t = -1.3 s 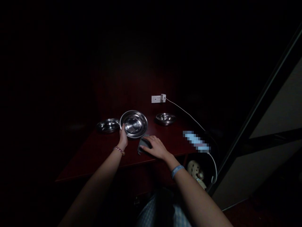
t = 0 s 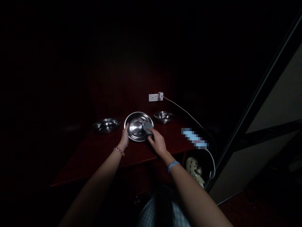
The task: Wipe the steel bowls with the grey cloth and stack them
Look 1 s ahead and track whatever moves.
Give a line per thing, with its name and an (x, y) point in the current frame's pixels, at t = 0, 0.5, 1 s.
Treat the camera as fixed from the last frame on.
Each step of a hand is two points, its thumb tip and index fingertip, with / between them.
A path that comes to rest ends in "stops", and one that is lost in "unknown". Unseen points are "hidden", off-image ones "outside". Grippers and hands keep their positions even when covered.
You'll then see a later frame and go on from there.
grey cloth: (148, 129) (145, 136) (141, 139)
right hand: (150, 135)/(147, 127) (142, 143)/(142, 135) (135, 148)/(137, 137)

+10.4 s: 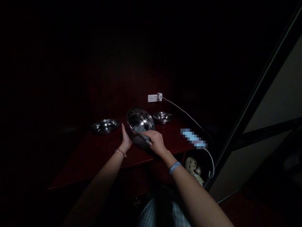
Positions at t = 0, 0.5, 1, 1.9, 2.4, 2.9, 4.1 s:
steel bowl: (141, 122) (141, 129) (142, 131) (145, 131) (146, 134) (141, 130) (139, 128)
grey cloth: (142, 139) (157, 133) (165, 126) (133, 131) (146, 120) (156, 123) (129, 134)
right hand: (142, 137)/(138, 134) (151, 125)/(150, 126) (164, 126)/(163, 122) (134, 145)/(126, 134) (144, 134)/(139, 121) (154, 130)/(152, 120) (130, 149)/(123, 139)

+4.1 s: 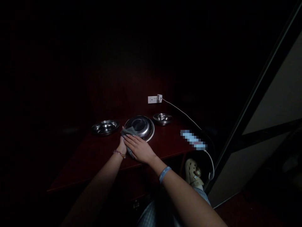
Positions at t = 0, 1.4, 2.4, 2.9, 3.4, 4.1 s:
steel bowl: (139, 129) (137, 127) (137, 129) hidden hidden (144, 134)
grey cloth: (129, 136) (136, 132) (149, 124) (129, 137) (136, 124) (156, 125)
right hand: (130, 150)/(123, 140) (138, 145)/(128, 136) (146, 137)/(141, 123) (129, 150)/(121, 139) (132, 134)/(128, 127) (155, 127)/(152, 121)

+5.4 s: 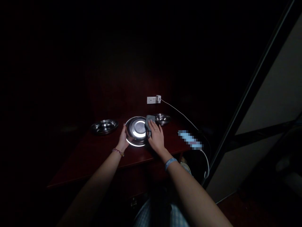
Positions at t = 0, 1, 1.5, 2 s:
grey cloth: (150, 123) (152, 138) (136, 144) (159, 132)
right hand: (148, 133)/(146, 121) (152, 131)/(148, 133) (142, 138)/(138, 138) (161, 129)/(156, 129)

